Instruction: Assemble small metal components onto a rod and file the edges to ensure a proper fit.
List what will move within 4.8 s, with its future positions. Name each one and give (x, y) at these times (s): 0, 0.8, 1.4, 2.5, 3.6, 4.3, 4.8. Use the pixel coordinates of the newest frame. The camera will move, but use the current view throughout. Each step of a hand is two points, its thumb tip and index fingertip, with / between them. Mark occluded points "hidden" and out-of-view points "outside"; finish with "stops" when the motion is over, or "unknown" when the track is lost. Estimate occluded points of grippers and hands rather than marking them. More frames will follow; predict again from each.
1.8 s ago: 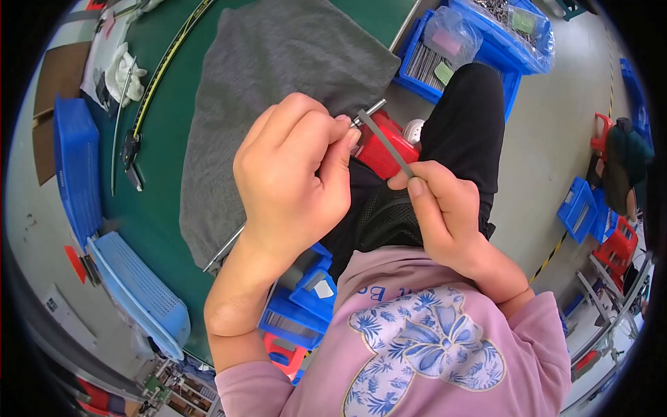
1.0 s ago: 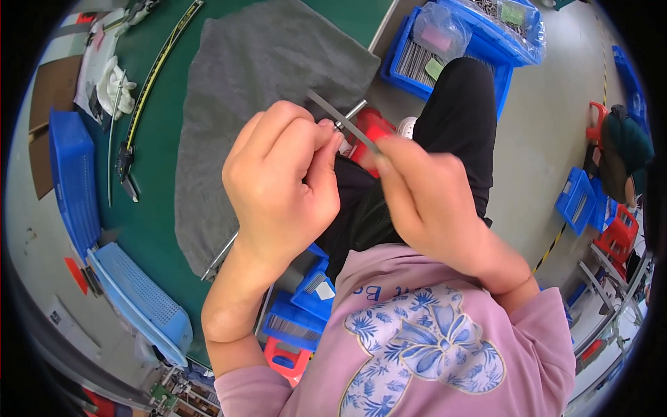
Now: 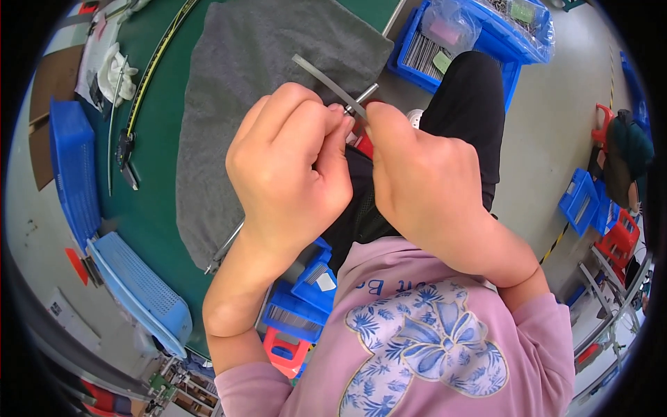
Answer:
flat metal hand file: (331, 85) (353, 104) (351, 106) (347, 105) (391, 138) (379, 132) (387, 80)
right hand: (381, 145)/(368, 114) (384, 153)/(379, 123) (388, 156)/(383, 132) (371, 139)/(367, 118) (408, 167)/(403, 157) (404, 176)/(397, 156) (422, 133)/(410, 118)

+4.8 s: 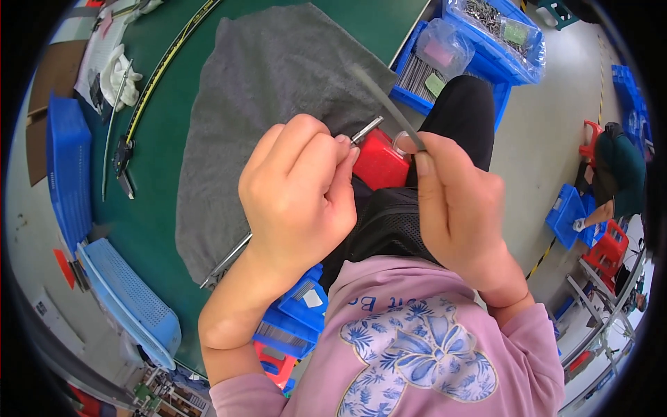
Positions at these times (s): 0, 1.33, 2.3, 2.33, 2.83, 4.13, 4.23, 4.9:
long steel rod with collar: (356, 138) (358, 139) (342, 134) (342, 136) hidden (356, 138) (355, 135) (236, 235)
flat metal hand file: (390, 106) (370, 141) (325, 111) (331, 119) hidden (390, 40) (405, 36) (341, 107)
left hand: (342, 153)/(337, 155) (344, 154)/(339, 154) (332, 150)/(325, 153) (333, 151)/(325, 154) (287, 152)/(272, 166) (339, 149)/(334, 149) (338, 148)/(335, 148) (327, 122)/(316, 122)
right hand: (420, 159)/(409, 143) (386, 181)/(387, 158) (355, 158)/(357, 144) (360, 162)/(362, 149) (309, 176)/(314, 167) (374, 92)/(379, 83) (384, 78)/(394, 73) (359, 117)/(341, 89)

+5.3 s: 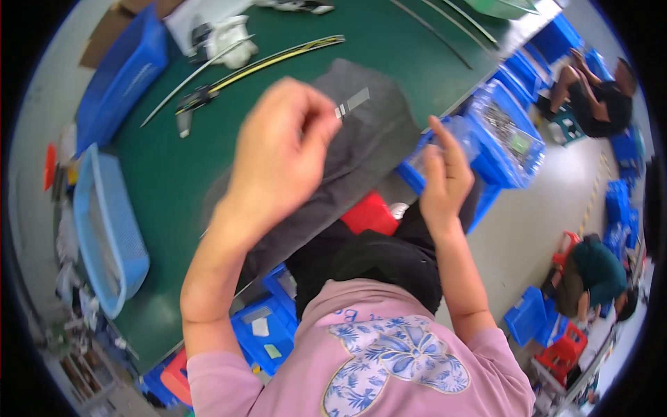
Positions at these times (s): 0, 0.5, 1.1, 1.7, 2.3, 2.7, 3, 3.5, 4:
long steel rod with collar: (340, 112) (191, 158) (324, 126) (307, 146) (325, 147) (307, 142) stops
flat metal hand file: (373, 147) (352, 147) (447, 125) (435, 128) (425, 146) (467, 162) (463, 149) (453, 179) (419, 148)
gray cloth: (349, 151) (349, 151) (349, 151) (349, 151) (349, 151) (315, 171) (315, 166) stops
left hand: (328, 118)/(320, 115) (52, 160)/(56, 156) (156, 189)/(227, 147) (150, 152)/(212, 123) (286, 131)/(279, 91) (284, 252)/(241, 202) (278, 264)/(233, 215) (321, 205)/(313, 187) (339, 227)/(339, 217)
right hand: (427, 148)/(433, 120) (339, 189)/(311, 203) (422, 156)/(412, 166) (418, 148)/(414, 163) (413, 164)/(403, 171) (456, 178)/(449, 182) (453, 171)/(446, 174) (444, 198)/(432, 203) (398, 167)/(390, 178)

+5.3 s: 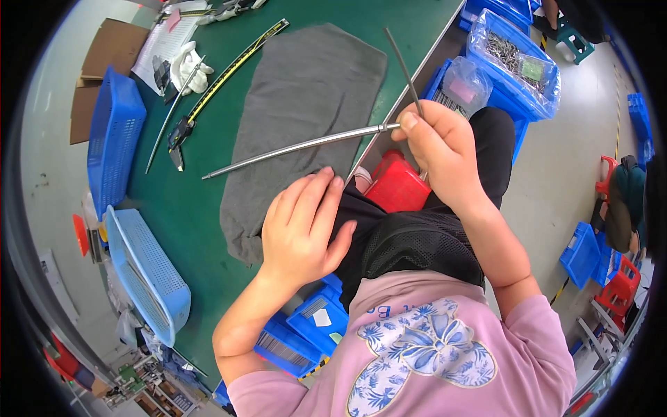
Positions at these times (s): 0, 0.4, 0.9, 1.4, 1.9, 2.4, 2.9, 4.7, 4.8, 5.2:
long steel rod with collar: (302, 145) (338, 161) (267, 172) (273, 203) (276, 204) (278, 208) (276, 212) (275, 219) stops
flat metal hand file: (405, 71) (392, 112) (396, 108) (390, 148) (379, 150) (369, 140) (364, 133) (368, 144) (376, 156) (358, 134)
gray cloth: (302, 125) (317, 113) stops
left hand: (338, 220)/(335, 181) (324, 175)/(328, 157) (360, 159)/(362, 150) (361, 160)/(357, 158) (364, 161)/(358, 161) stops
right hand: (404, 121)/(396, 140) (392, 152)/(387, 171) (395, 142)/(392, 156) (405, 180)/(400, 198) (392, 181)/(392, 195) (387, 181)/(385, 189) (383, 176)/(380, 180) (383, 182)/(379, 185) (385, 186)/(381, 189) (375, 175)/(373, 178)

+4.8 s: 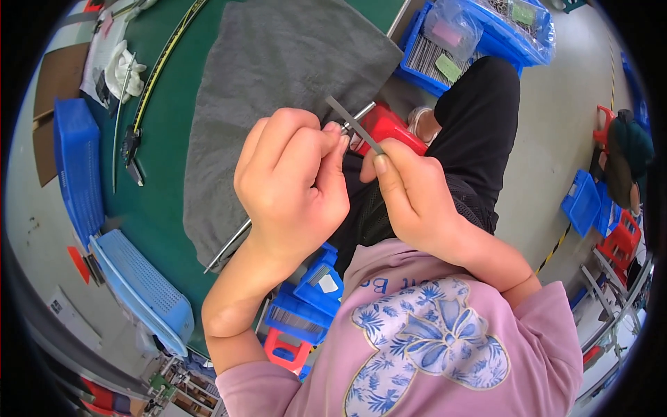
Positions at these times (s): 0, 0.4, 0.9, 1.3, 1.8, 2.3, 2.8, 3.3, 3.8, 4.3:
long steel rod with collar: (244, 227) (244, 228) (345, 129) (345, 125) (350, 123) (352, 125) (251, 226) (352, 127) (351, 129) (348, 131)
flat metal hand file: (355, 125) (328, 101) (392, 142) (388, 129) (373, 126) (351, 107) (344, 103) (361, 121) (365, 128) (351, 119)
right hand: (371, 163)/(366, 166) (357, 150)/(355, 153) (397, 172)/(389, 176) (407, 166)/(386, 164) (404, 171)/(383, 132) (399, 173)/(366, 129) (409, 166)/(372, 126) (395, 171)/(365, 131) (401, 166)/(373, 137) (394, 167)/(369, 136)

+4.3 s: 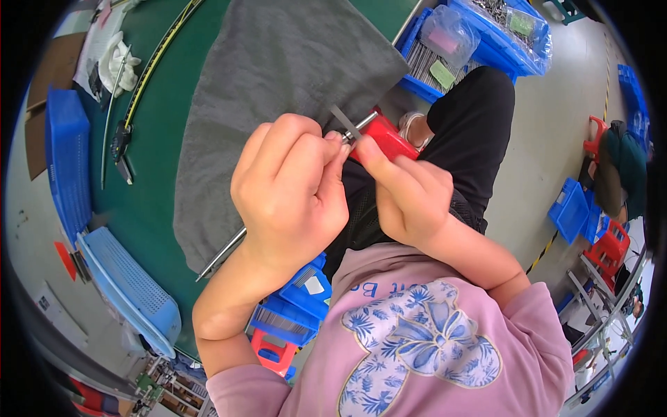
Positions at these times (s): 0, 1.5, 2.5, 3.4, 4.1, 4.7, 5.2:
long steel rod with collar: (347, 137) (348, 136) (264, 222) (267, 205) (251, 218) (245, 230) hidden
flat metal hand file: (348, 124) (350, 128) (353, 108) (356, 99) (347, 100) (332, 107) hidden
left hand: (336, 145)/(330, 151) (334, 145)/(329, 151) (345, 150)/(341, 156) (351, 134)/(345, 141) (340, 133)/(333, 143) (332, 147)/(331, 149) (298, 127)/(285, 138)
right hand: (388, 173)/(367, 142) (369, 167)/(346, 133) (367, 151)/(351, 129) (383, 149)/(358, 111) (387, 166)/(357, 118) (382, 176)/(351, 130) (310, 168)/(298, 121)

